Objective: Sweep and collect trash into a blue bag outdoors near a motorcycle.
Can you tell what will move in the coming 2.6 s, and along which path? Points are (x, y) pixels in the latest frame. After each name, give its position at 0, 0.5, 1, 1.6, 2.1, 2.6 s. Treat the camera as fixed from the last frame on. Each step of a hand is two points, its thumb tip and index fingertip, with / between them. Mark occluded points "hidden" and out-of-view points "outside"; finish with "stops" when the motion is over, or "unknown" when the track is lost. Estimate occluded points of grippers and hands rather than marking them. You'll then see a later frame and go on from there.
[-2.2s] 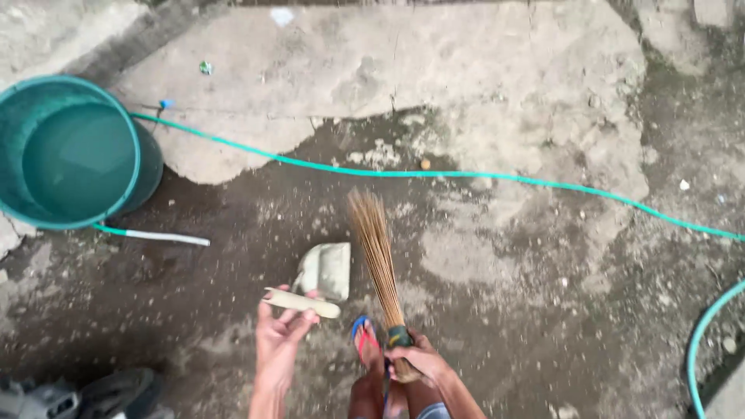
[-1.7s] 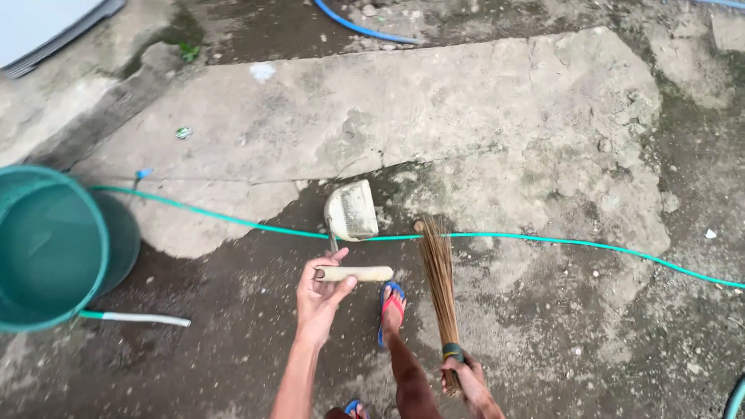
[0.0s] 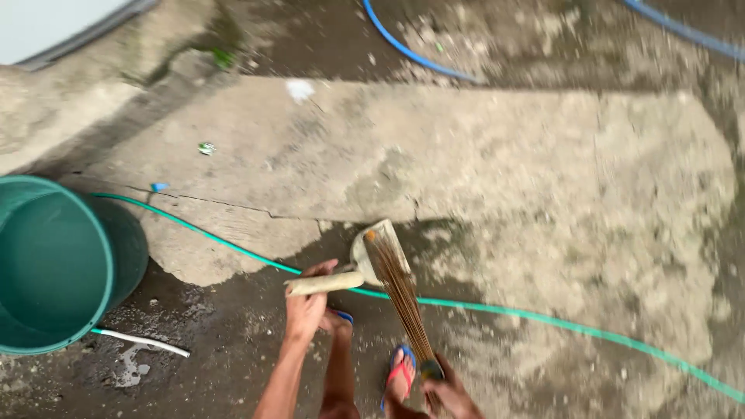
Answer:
stick broom: (403, 305) (267, 236) (120, 162) (158, 137) (181, 151) (168, 123)
long-handled cream dustpan: (377, 254) (152, 192) (18, 165) outside (32, 134) (40, 128)
small orange cap: (370, 237) (252, 203) (186, 209) (200, 214) (211, 217) (210, 217)
small blue scrap: (158, 186) (158, 186) (165, 191) (173, 197) hidden hidden
left hand: (327, 269)/(332, 264) (120, 259)/(127, 252) (27, 201)/(48, 202) (18, 159)/(42, 161) (65, 158)/(79, 162) (62, 161)/(85, 163)

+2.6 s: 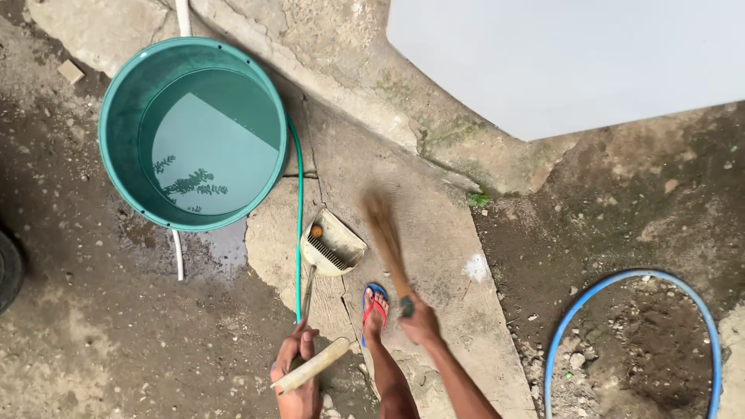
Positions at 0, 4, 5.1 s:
stick broom: (390, 250) hidden outside
long-handled cream dustpan: (332, 244) outside outside
small orange cap: (315, 232) hidden outside
left hand: (308, 334)/(316, 337) outside outside

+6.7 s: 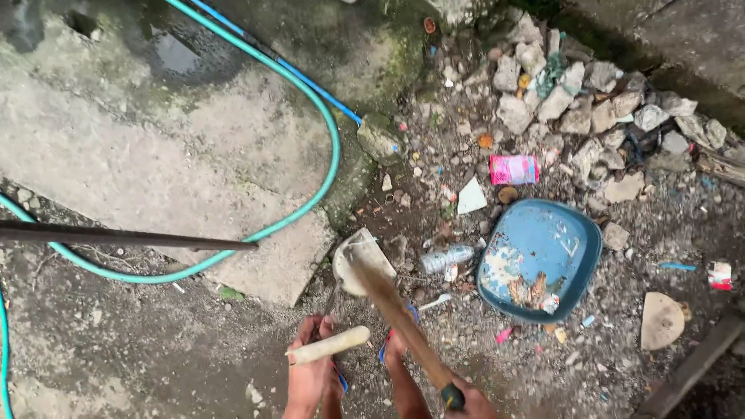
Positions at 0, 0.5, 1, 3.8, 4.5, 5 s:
stick broom: (402, 324) (387, 313) outside (405, 399) (438, 371) (410, 349)
long-handled cream dustpan: (361, 262) (365, 268) (395, 299) hidden (422, 331) (434, 319)
white plastic spoon: (389, 231) (358, 245) (387, 256) hidden (395, 279) (400, 264)
white plastic spoon: (435, 303) (435, 303) (435, 303) hidden (383, 312) hidden
left hand: (327, 332)/(322, 320) (306, 343)/(305, 328) (333, 368)/(334, 352) unknown
right hand: (450, 406)/(448, 365) (430, 394)/(430, 363) outside outside outside outside/(421, 407)

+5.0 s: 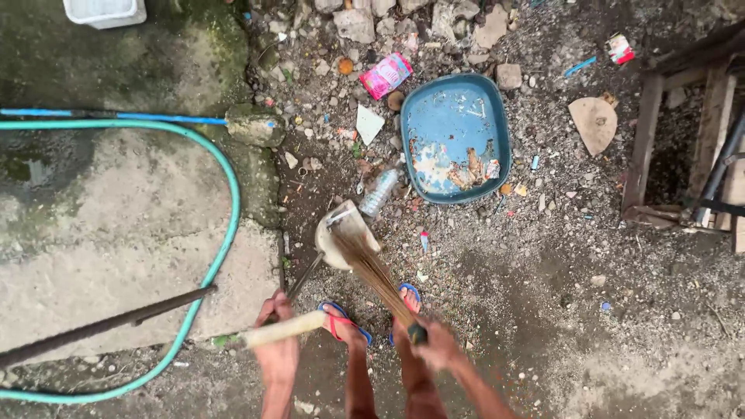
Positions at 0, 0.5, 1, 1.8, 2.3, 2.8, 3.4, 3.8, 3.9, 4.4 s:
stick broom: (377, 279) (409, 223) (415, 269) (359, 312) (403, 225) (389, 276) (359, 297) (389, 194) (382, 229) (373, 232)
long-handled cream dustpan: (345, 236) (337, 217) (332, 213) (312, 242) (313, 253) (311, 253) (297, 257) (299, 244) (302, 250) (309, 243)
clear plastic bottle: (378, 193) (375, 197) (340, 214) (325, 239) (325, 251) (325, 251) (312, 244) (311, 241) (317, 249) (321, 243)
white plastic spoon: (338, 216) (328, 198) (330, 187) hidden hidden hidden hidden hidden hidden hidden
small white crumpled wrapper: (380, 198) (380, 198) (380, 198) (380, 198) (380, 198) (380, 198) (380, 198) (380, 198) (380, 198) (290, 193)
left hand: (284, 297)/(295, 306) (270, 286)/(281, 289) (269, 267)/(278, 269) (253, 334)/(257, 336) (252, 348)/(268, 360) (263, 344)/(266, 347) (238, 364)/(255, 365) (253, 353)/(272, 362) (260, 348)/(278, 356) (272, 335)/(271, 339)
right hand: (416, 348)/(415, 320) (419, 287)/(426, 261) (436, 353)/(447, 312) (388, 391)/(394, 367) (415, 288)/(422, 263) (407, 354)/(414, 324) (406, 377)/(407, 335) (414, 271)/(421, 253) (408, 292)/(421, 282) (403, 300)/(403, 270)

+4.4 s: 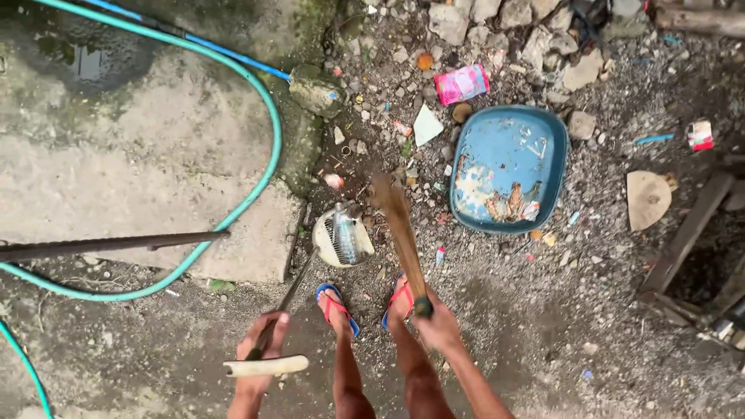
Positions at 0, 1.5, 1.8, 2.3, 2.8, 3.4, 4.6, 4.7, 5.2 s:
stick broom: (403, 244) (377, 280) (395, 260) (350, 302) (345, 245) (352, 308) (353, 305) (350, 309) (351, 321)
long-handled cream dustpan: (341, 237) (287, 263) (288, 263) (278, 265) (274, 272) (266, 273) (281, 276) stops
clear plastic bottle: (345, 235) (290, 259) (291, 261) (283, 262) (278, 269) (271, 270) (284, 275) stops
small white crumpled wrapper: (334, 180) (289, 213) (289, 213) (289, 213) (282, 222) (273, 235) (280, 266) stops
left hand: (282, 318)/(278, 319) (258, 337)/(262, 344) (255, 339)/(261, 348) (254, 339)/(259, 341) (264, 344)/(263, 346) (259, 349)/(257, 349) (271, 364)/(278, 343) (269, 362)/(271, 343) (284, 347)/(282, 336)
right hand: (412, 320)/(419, 290) (432, 341)/(423, 314) (403, 334)/(412, 310) (380, 388)/(389, 350) (373, 299)/(374, 269) (390, 388)/(396, 344) (348, 371)/(357, 360) (339, 372)/(348, 361) (353, 386)/(361, 361)

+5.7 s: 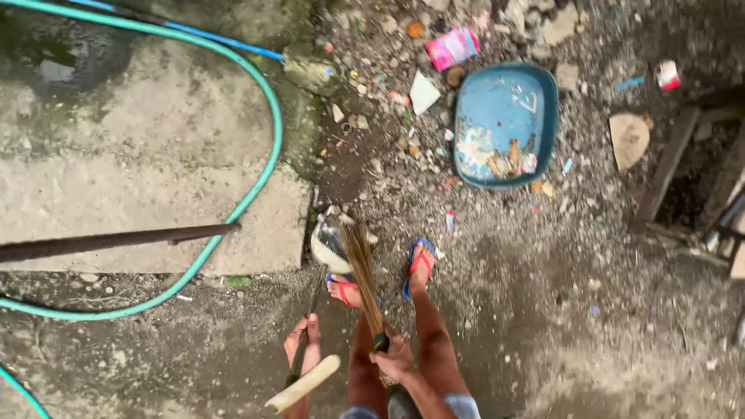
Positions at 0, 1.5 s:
stick broom: (365, 285) (627, 339)
long-handled cream dustpan: (338, 243) (720, 297)
clear plastic bottle: (335, 239) (719, 288)
left hand: (313, 322)/(315, 337) (632, 248)/(614, 251)
right hand: (373, 356)/(381, 324) (571, 380)/(604, 381)

